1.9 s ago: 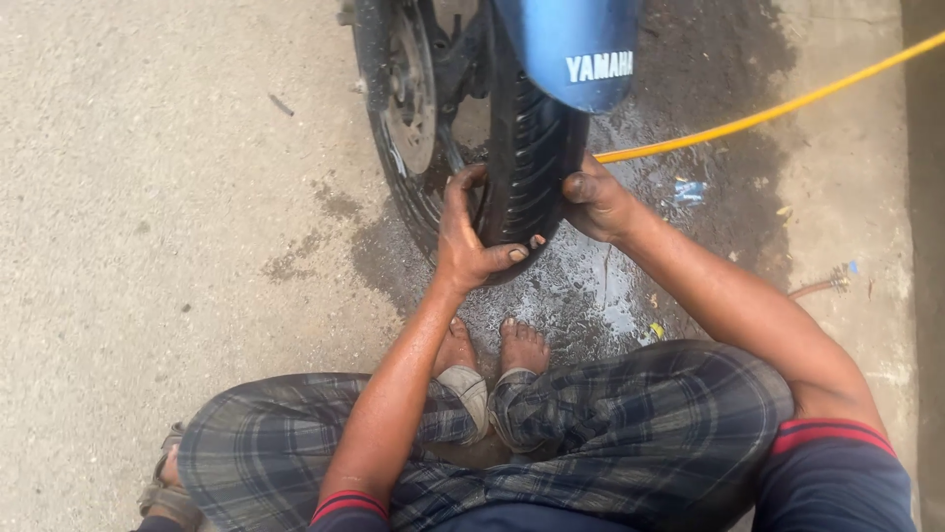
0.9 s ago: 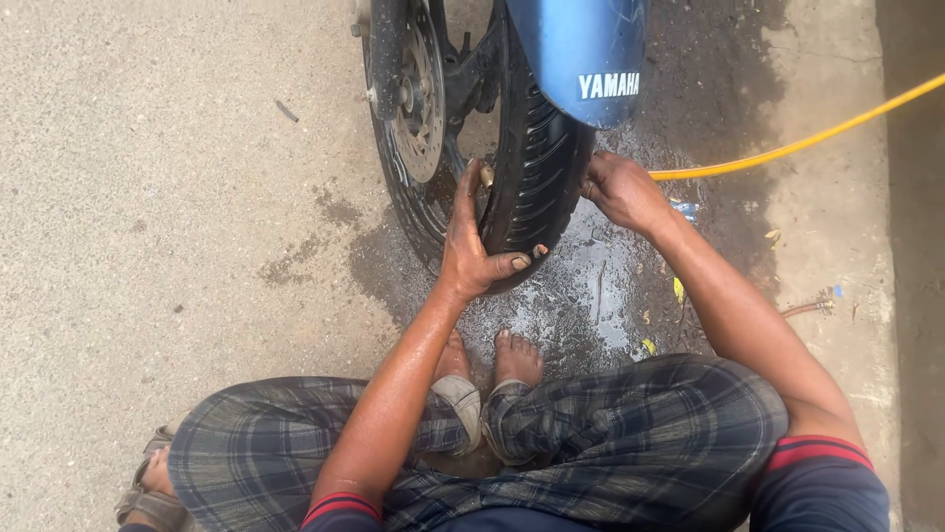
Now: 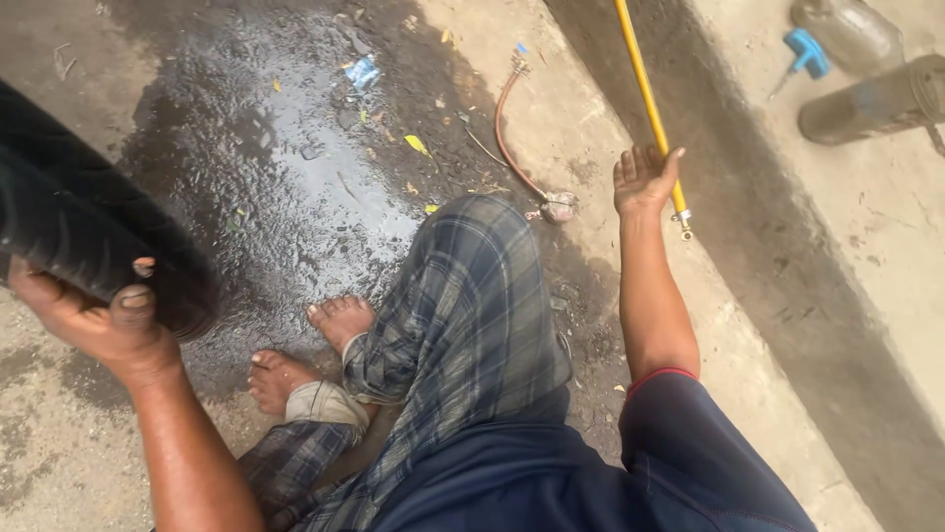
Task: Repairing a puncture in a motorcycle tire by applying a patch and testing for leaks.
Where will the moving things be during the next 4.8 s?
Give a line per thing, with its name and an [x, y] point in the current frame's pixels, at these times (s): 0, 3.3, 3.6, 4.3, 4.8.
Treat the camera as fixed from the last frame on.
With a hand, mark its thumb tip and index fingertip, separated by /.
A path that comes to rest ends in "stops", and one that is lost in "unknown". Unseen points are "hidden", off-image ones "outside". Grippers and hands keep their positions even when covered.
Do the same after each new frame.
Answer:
yellow air hose: [653, 115] outside stops
plastic water bottle with black cap: [848, 33] hidden hidden [639, 2] [464, 137]
motorcycle front wheel with black tire: [89, 229] outside outside outside outside
left hand: [139, 298]/[46, 240] outside outside outside outside

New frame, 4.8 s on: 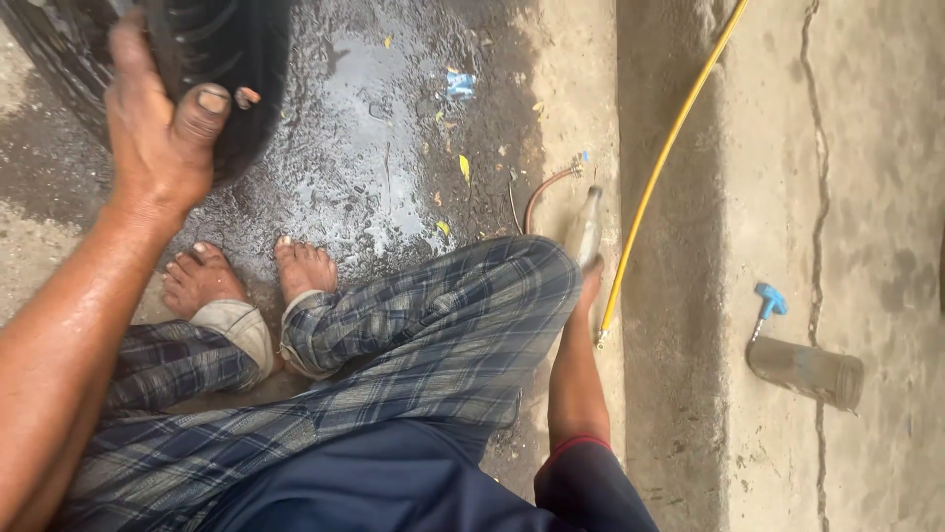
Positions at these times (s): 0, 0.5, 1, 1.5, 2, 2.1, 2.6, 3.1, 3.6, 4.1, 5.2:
yellow air hose: [661, 160] [661, 160] [661, 160] [661, 160] [661, 160] [661, 160] [661, 160] [661, 160] [661, 160] [661, 160] [856, 153]
pressure gauge with brown hose: [542, 188] [542, 188] [582, 242] [510, 96] [490, 124] [484, 129] [478, 143] [584, 184] [734, 333] [577, 238] [577, 238]
motorcycle front wheel with black tire: [162, 74] [120, 11] [96, 5] [96, 5] [96, 5] [96, 5] [96, 5] [150, 5] [233, 42] [250, 57] [172, 14]
left hand: [210, 109]/[154, 19] outside/[212, 4] [227, 12]/[239, 10] [278, 44]/[291, 65] [263, 79]/[275, 115] [251, 79]/[270, 116] [249, 90]/[263, 134] [228, 95]/[237, 117] [226, 64]/[238, 100] [226, 88]/[241, 118] [204, 68]/[220, 86]
right hand: [564, 254]/[591, 248] [571, 263]/[571, 259] [559, 171]/[514, 138] [489, 28]/outside [448, 42]/[433, 2] [444, 47]/[427, 8] [438, 65]/[422, 34] [631, 137]/[625, 120] [771, 320]/[771, 319] [640, 346]/[671, 344] [662, 253]/[667, 224]

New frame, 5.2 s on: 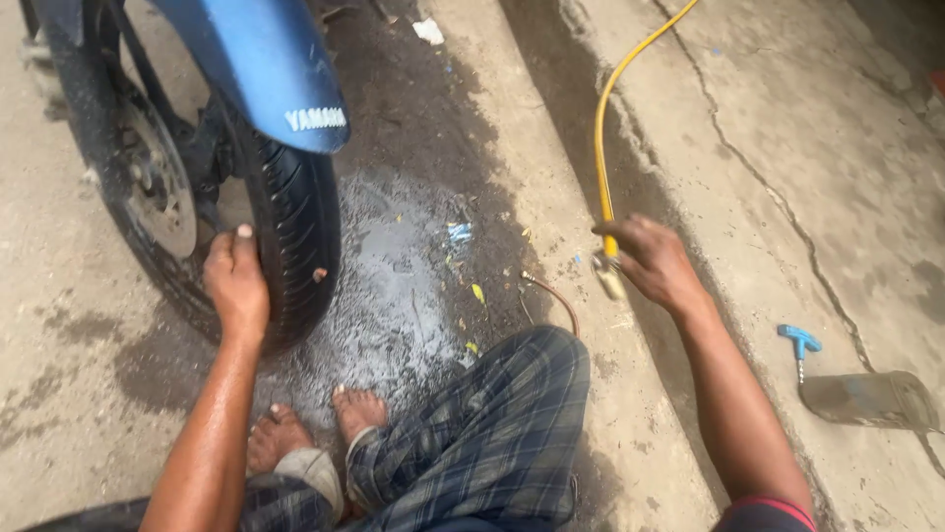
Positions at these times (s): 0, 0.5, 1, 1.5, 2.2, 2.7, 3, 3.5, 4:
yellow air hose: [600, 140] [525, 179] [401, 169] [314, 162] [298, 145] [235, 128] outside outside [415, 196]
motorcycle front wheel with black tire: [222, 199] [219, 205] [188, 192] stops
left hand: [240, 229]/[250, 240] [264, 231]/[277, 240] [265, 239]/[273, 226] [262, 242]/[262, 226] [282, 248]/[277, 227] [275, 248]/[269, 225] [277, 246]/[276, 226] [271, 246]/[272, 225] [277, 223]/[282, 227]
right hand: [598, 258]/[594, 237] [442, 234]/[461, 217] [364, 218]/[354, 199] [353, 217]/[342, 204] [410, 216]/[400, 207] [433, 220]/[424, 212] [363, 208]/[355, 200] [347, 203]/[338, 196] [502, 189]/[508, 181]

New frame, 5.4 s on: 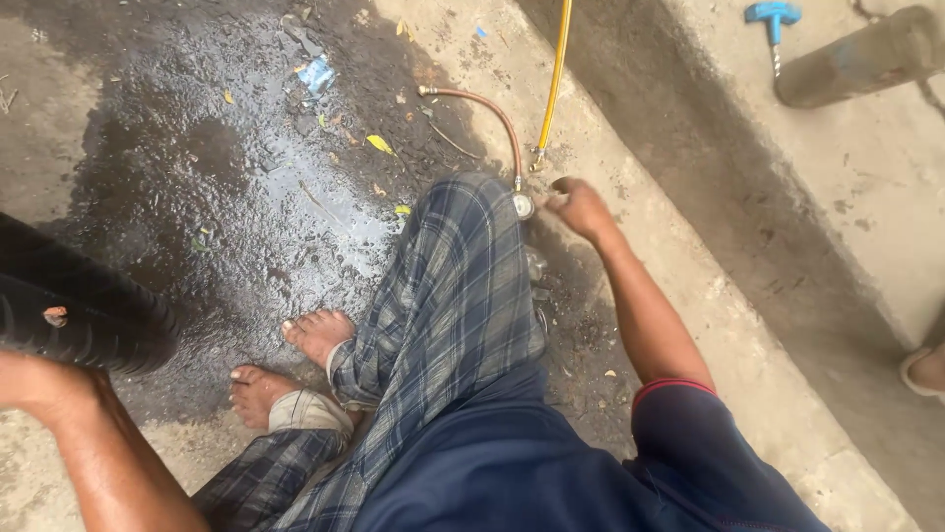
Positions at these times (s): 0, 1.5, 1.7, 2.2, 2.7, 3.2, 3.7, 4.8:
plastic water bottle with black cap: hidden [169, 223] [166, 180] [300, 302] [305, 259] [226, 103] [240, 112] [277, 92]
motorcycle front wheel with black tire: [74, 303] [74, 303] [74, 303] [74, 303] [74, 303] outside outside outside
right hand: [553, 201]/[559, 187] [254, 238]/[102, 179] [271, 215]/[119, 112] [383, 339]/[360, 225] [331, 326]/[312, 206] [191, 189]/outside [242, 170]/[246, 25] [277, 135]/[289, 24]

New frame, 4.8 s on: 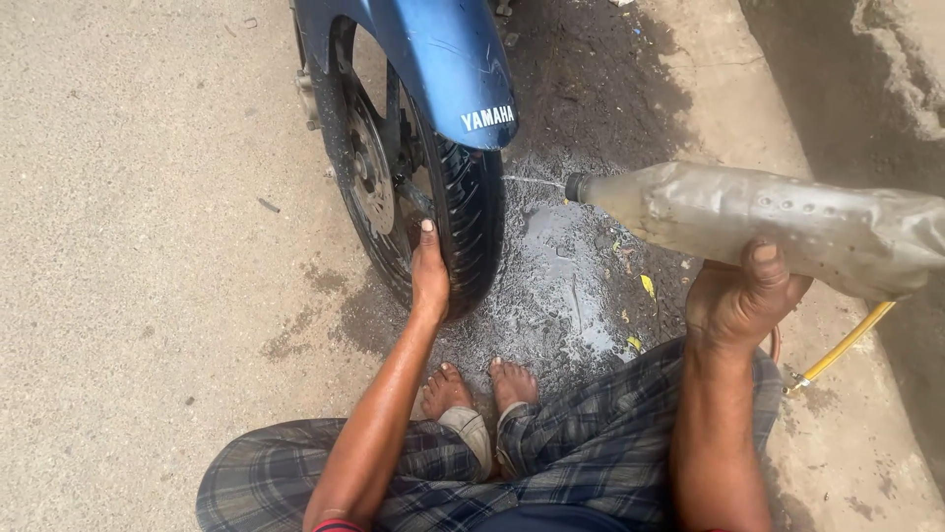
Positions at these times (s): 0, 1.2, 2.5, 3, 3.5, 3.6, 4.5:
plastic water bottle with black cap: [768, 225] [721, 224] hidden outside [671, 265] [673, 274] [712, 195]
motorcycle front wheel with black tire: [416, 185] [424, 182] [452, 196] [467, 188] [437, 208] [433, 211] [413, 174]
left hand: [425, 225]/[457, 233] [432, 259]/[453, 246] [445, 186]/[455, 191] [443, 184]/[460, 187] unknown
right hand: [767, 246]/[795, 196] [702, 253]/[743, 193] outside outside [751, 282]/[703, 253] [748, 290]/[701, 261] [711, 213]/[721, 178]

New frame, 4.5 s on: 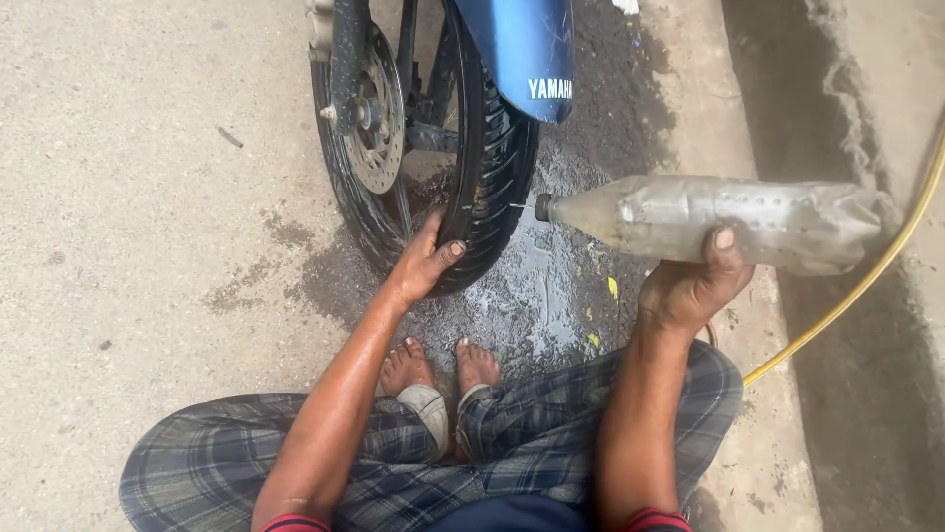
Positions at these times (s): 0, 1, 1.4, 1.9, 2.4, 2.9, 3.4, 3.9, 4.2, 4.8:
plastic water bottle with black cap: [723, 222] [748, 231] [753, 220] [759, 233] [787, 233] [772, 226] [762, 230] [780, 231] [769, 242] [784, 246]
motorcycle front wheel with black tire: [428, 148] [431, 155] [425, 146] [449, 151] [457, 151] [437, 143] [438, 148] [434, 149] [446, 163] [447, 165]
left hand: [460, 249]/[452, 208] [435, 233]/[444, 222] [434, 224]/[443, 218] [452, 146]/[470, 136] [469, 194]/[468, 184] [431, 207]/[410, 204] [435, 213]/[452, 233] [433, 188]/[443, 188] [451, 200]/[464, 202] [454, 201]/[465, 204]
right hand: [724, 239]/[730, 207] [746, 252]/[756, 212] [758, 241]/[757, 205] [773, 258]/[771, 213] [787, 253]/[786, 218] [765, 245]/[773, 208] [761, 254]/[763, 211] [785, 261]/[781, 214] [776, 267]/[776, 228] [780, 269]/[785, 224]

